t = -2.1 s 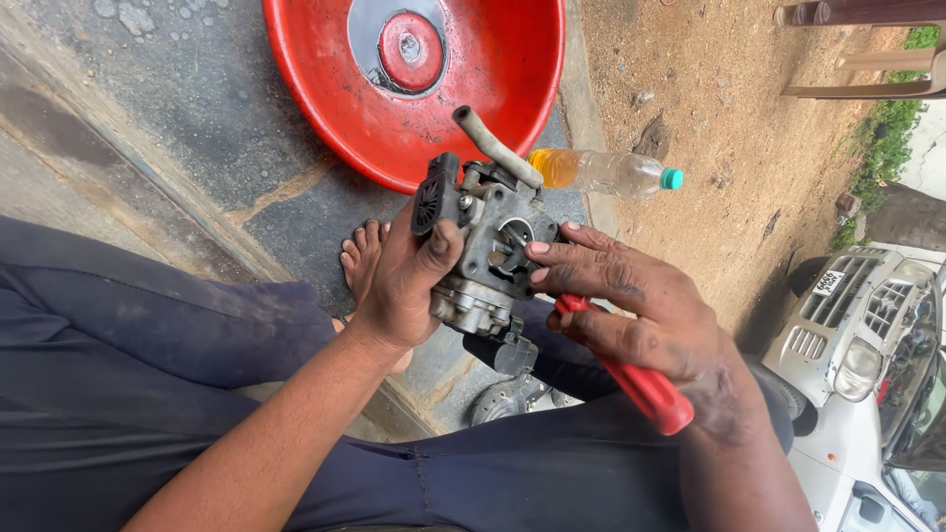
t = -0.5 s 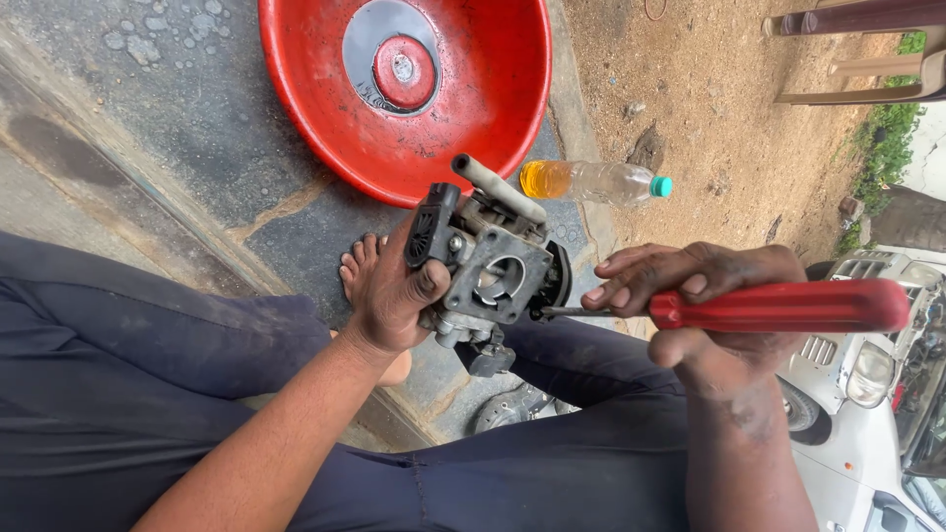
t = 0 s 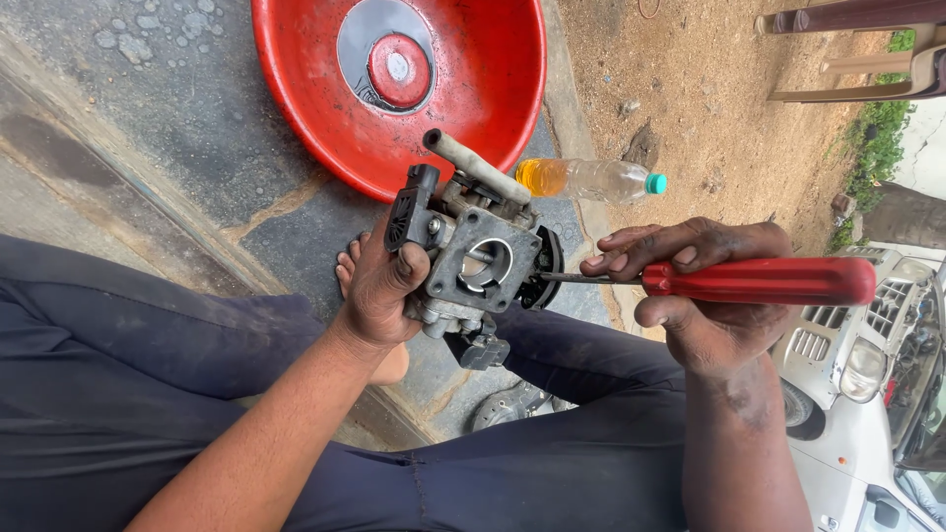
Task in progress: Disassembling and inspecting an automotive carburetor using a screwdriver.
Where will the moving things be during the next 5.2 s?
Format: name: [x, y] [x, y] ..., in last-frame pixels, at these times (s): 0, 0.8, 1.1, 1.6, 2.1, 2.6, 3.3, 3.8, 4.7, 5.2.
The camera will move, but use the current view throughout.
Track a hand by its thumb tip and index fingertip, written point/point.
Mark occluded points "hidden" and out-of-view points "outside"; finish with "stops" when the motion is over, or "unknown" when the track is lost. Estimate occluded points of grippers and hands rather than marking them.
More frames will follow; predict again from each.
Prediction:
grey metal carburetor with hose: [475, 262] [480, 267] [476, 264] [473, 247] [474, 247] [481, 251] [482, 251] [468, 252] [388, 213] [387, 231]
red-handled screwdriver: [701, 281] [657, 320] [628, 333] [613, 313] [574, 300] [568, 304] [787, 323] [626, 307] [483, 275] [448, 276]
left hand: [406, 253]/[449, 193] [458, 306]/[461, 202] [454, 292]/[465, 211] [437, 235]/[455, 199] [445, 215]/[455, 220] [470, 229]/[466, 231] [470, 225]/[468, 227] [430, 203]/[455, 200] [266, 174]/[357, 143] [264, 201]/[358, 161]
right hand: [652, 312]/[694, 259] [589, 342]/[627, 290] [558, 350]/[592, 315] [571, 330]/[594, 313] [556, 335]/[546, 307] [530, 311]/[534, 284] [734, 337]/[726, 306] [575, 341]/[585, 276] [471, 294]/[488, 280] [428, 304]/[448, 277]

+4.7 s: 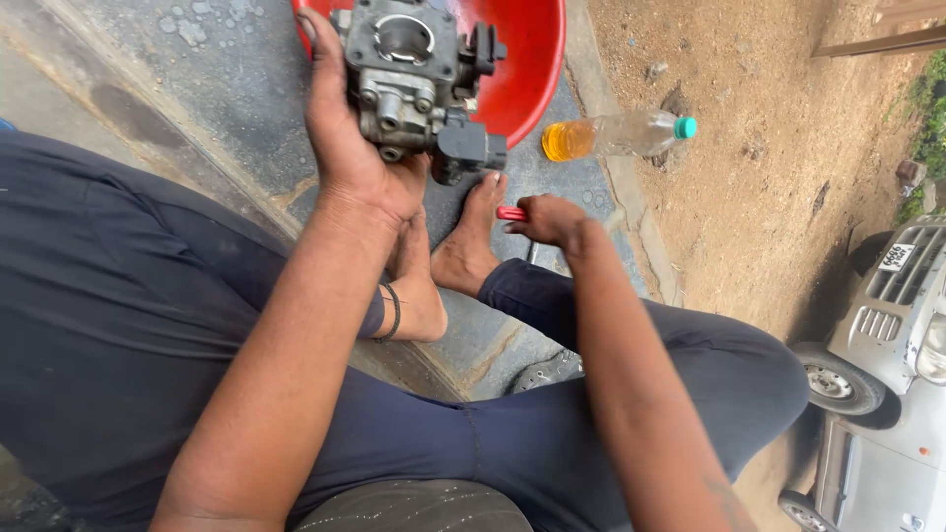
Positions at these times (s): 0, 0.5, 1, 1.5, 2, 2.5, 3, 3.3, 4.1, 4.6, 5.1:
grey metal carburetor with hose: [409, 74] [410, 97] [311, 64] [331, 59] [426, 98] [398, 125] [398, 128] [386, 113] [357, 101] [378, 108] [376, 104]
red-handled screwdriver: [517, 214] [485, 223] [441, 174] [677, 182] [636, 263] [638, 266] [583, 235] [580, 232] [592, 222] stops
left hand: [300, 13]/[382, 7] [301, 48]/[383, 32] [167, 8]/outside outside [344, 18]/[427, 11] [345, 61]/[402, 67] [336, 73]/[377, 43] [316, 58]/[353, 37] [266, 53]/[343, 44] [286, 48]/[366, 50] [290, 49]/[361, 49]
right hand: [505, 232]/[522, 221] [465, 248]/[485, 226] [429, 200]/[443, 178] [661, 199]/[678, 175] [638, 282]/[653, 256] [646, 288]/[643, 254] [583, 263]/[582, 234] [578, 261]/[582, 231] [584, 250]/[592, 229] stops

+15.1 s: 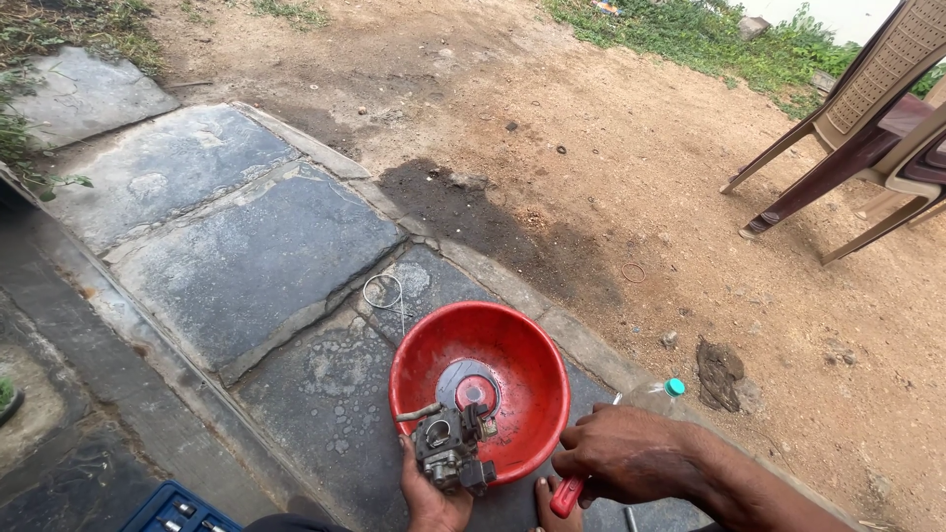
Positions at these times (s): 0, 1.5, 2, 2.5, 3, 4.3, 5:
red-handled screwdriver: [579, 468] [575, 461] [563, 449] [568, 456] [575, 471] [594, 458] [597, 457]
right hand: [581, 501]/[585, 474] [576, 482]/[576, 469] [584, 473]/[560, 477] [590, 481]/[565, 480] [578, 489]/[577, 478] [572, 530]/[594, 492] outside/[597, 490]

